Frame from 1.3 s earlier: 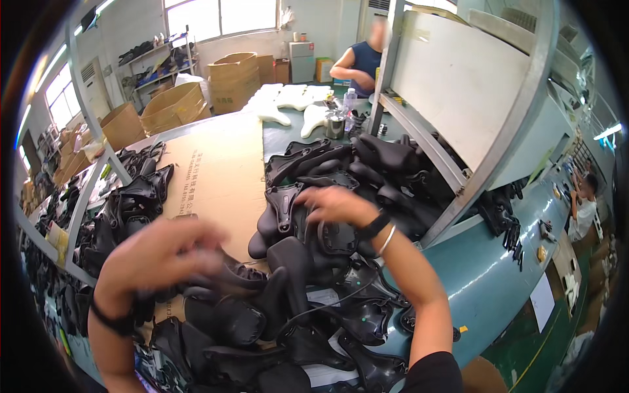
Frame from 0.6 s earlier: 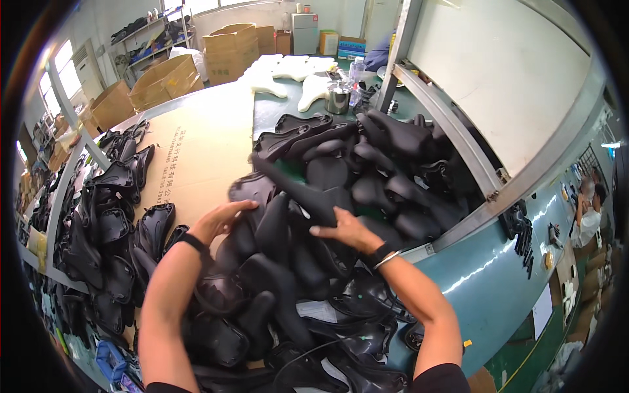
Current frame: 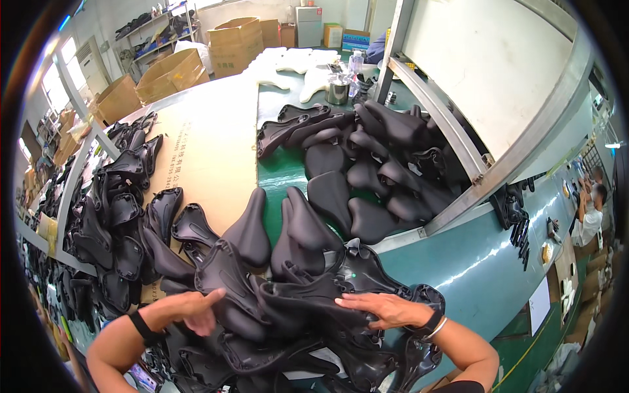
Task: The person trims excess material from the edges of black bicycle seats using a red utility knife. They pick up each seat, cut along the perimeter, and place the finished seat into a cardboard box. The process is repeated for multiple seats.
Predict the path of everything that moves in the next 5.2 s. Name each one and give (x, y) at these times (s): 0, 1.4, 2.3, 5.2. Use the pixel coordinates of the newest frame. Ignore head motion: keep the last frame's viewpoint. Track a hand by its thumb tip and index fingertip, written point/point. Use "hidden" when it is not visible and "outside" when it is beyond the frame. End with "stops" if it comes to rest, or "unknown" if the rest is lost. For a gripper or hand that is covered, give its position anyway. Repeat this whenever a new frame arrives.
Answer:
black bicycle seat: (280, 132) (284, 133) (219, 242) hidden
left hand: (222, 300)/(214, 326) (310, 153)/(315, 126) (213, 302)/(214, 268) unknown
right hand: (368, 330)/(338, 307) (310, 177)/(315, 170) (274, 321)/(255, 323) (417, 354)/(440, 345)

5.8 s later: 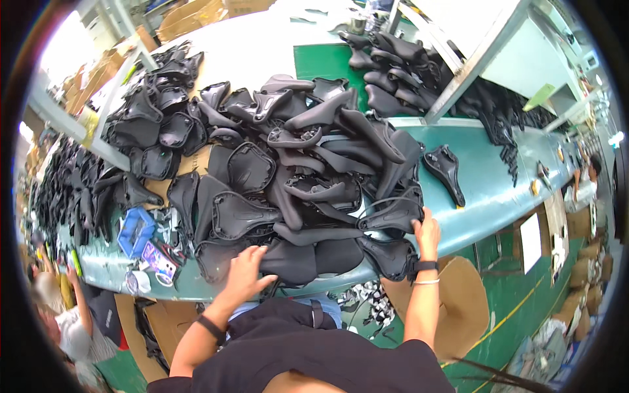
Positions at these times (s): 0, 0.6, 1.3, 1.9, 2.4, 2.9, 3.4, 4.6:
red utility knife: (238, 280) (238, 280) (238, 280) (238, 280) (238, 280) (238, 280) (238, 280) (259, 316)
black bicycle seat: (287, 261) (287, 261) (291, 250) (287, 161) (255, 158) stops
black bicycle seat: (411, 201) (386, 214) hidden hidden hidden hidden hidden hidden
left hand: (274, 278)/(264, 248) (283, 298)/(297, 279) (228, 282)/(222, 267) (220, 286)/(210, 274) (229, 287)/(218, 276) (230, 284)/(216, 272) (224, 292)/(207, 276) (210, 292)/(212, 282)
right hand: (411, 219)/(424, 206) (430, 294)/(434, 281) (293, 277)/(290, 260) (273, 205)/(287, 181) outside unknown

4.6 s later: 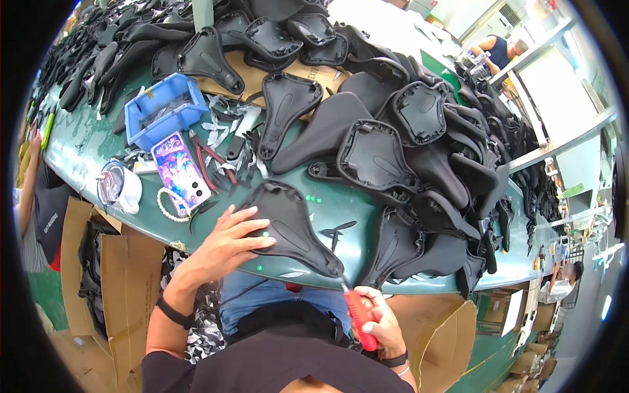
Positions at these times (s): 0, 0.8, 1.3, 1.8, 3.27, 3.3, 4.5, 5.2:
red utility knife: (359, 314) (335, 264) (346, 296) (322, 277) (335, 264) (337, 260) (368, 280) (327, 264)
black bicycle seat with green sticker: (285, 226) (295, 236) (295, 236) (291, 231) (183, 232) (154, 242) hidden hidden
black bicycle seat: (324, 128) (324, 128) (324, 128) (324, 128) (324, 128) (324, 128) (297, 136) (280, 238)
left hand: (252, 257)/(271, 243) (282, 277)/(280, 255) (284, 277)/(280, 252) (278, 273)/(267, 247) (165, 245)/(186, 237) (137, 255)/(159, 243) (289, 171)/(267, 145) (272, 277)/(265, 246)
right hand: (368, 319)/(363, 290) (342, 283)/(344, 253) (353, 314)/(352, 285) (340, 296)/(317, 272) (328, 260)/(330, 246) (330, 261)/(330, 248) (355, 287)/(360, 271) (333, 283)/(338, 251)

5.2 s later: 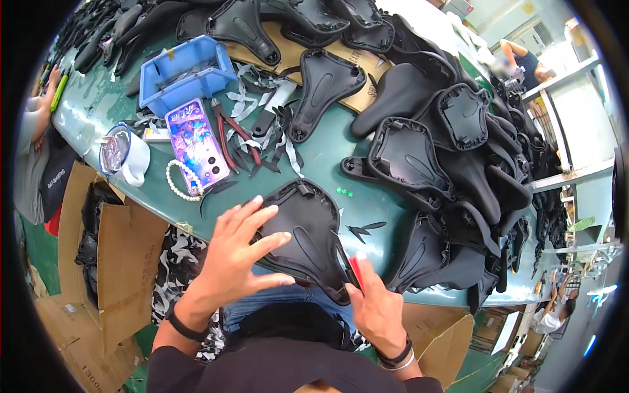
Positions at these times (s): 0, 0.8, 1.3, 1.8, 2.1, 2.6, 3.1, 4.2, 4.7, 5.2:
red utility knife: (351, 267) (330, 282) (391, 273) (443, 283) (417, 284) (366, 269) (351, 298) (335, 283) (348, 274) (338, 307)
black bicycle seat: (421, 251) (421, 251) (421, 251) (421, 249) (341, 238) (314, 228) (312, 225) (300, 228) (287, 255) (293, 269)
left hand: (287, 275)/(284, 240) (283, 264)/(261, 242) (112, 259)/(120, 250) (401, 295)/(401, 243) (340, 302)/(336, 268) (300, 272)/(293, 239) (293, 270)/(288, 237) (286, 264)/(272, 247) (277, 285)/(263, 257) (283, 295)/(265, 277)
right hand: (352, 287)/(364, 254) (323, 300)/(335, 274) (384, 280)/(394, 258) (436, 286)/(443, 274) (404, 289)/(413, 273) (360, 284)/(377, 255) (357, 319)/(361, 287) (331, 296)/(339, 268) (347, 291)/(357, 262) (335, 324)/(345, 293)

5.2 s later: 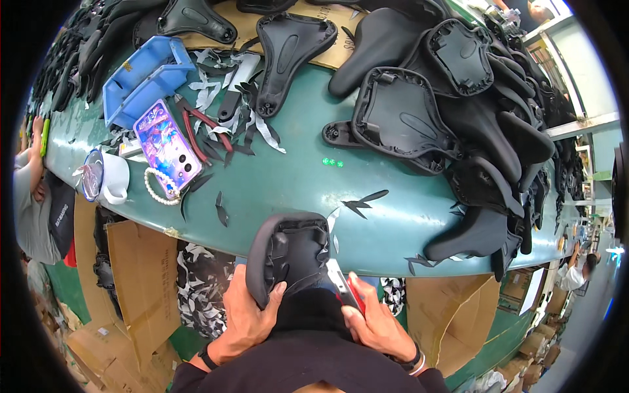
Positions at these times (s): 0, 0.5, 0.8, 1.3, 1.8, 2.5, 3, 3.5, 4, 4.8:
red utility knife: (346, 291) (349, 225) (322, 265) (388, 188) (372, 257) (349, 247) (365, 231) (396, 218) (399, 217) (402, 218)
black bicycle seat: (289, 255) (291, 261) (274, 246) (311, 235) (327, 235) (113, 292) hidden hidden hidden hidden
clear plastic packet: (90, 176) (90, 176) (90, 176) (90, 176) (90, 176) (90, 176) (90, 176) (90, 176) (100, 177) (56, 188)
left hand: (283, 285)/(262, 268) (282, 282)/(265, 265) (284, 270)/(269, 247) (357, 244)/(345, 237) (318, 215)/(323, 220) (112, 312)/(116, 299) (266, 140)/(254, 117) (110, 180)/(70, 187) (114, 183)/(93, 166) (47, 189)/(54, 169)
right hand: (345, 309)/(353, 274) (330, 252)/(347, 212) (309, 293)/(311, 254) (363, 218)/(378, 177) (372, 276)/(382, 242) (333, 265)/(340, 239) (346, 249)/(357, 228) (378, 226)/(385, 214) (381, 225)/(390, 208) (384, 225)/(392, 206)

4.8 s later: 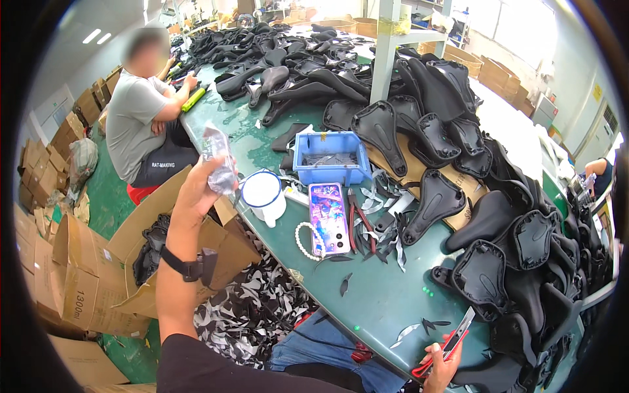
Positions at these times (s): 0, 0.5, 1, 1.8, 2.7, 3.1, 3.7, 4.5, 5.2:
red utility knife: (448, 345) (448, 346) (447, 348) (441, 346) (429, 361) (413, 368) (404, 367) (421, 351) (433, 352)
black bicycle seat: (434, 202) (434, 202) (434, 202) (432, 200) (404, 320) (406, 320) (406, 318) (221, 263) hidden
clear plastic packet: (220, 162) (253, 183) (262, 188) (254, 186) stops
left hand: (215, 154)/(225, 147) (237, 191)/(249, 173) (249, 195)/(258, 178) (408, 235)/(409, 214) (376, 352)/(395, 327) (378, 346)/(394, 325) (377, 341)/(398, 305) (219, 297)/(223, 299) (452, 299)/(475, 275)
right hand: (434, 345)/(445, 335) (434, 346)/(445, 335) (432, 348)/(444, 337) (426, 349)/(437, 340) (420, 373)/(446, 352) (400, 387)/(420, 363) (399, 386)/(405, 359) (415, 358)/(416, 350) (428, 358)/(428, 350)

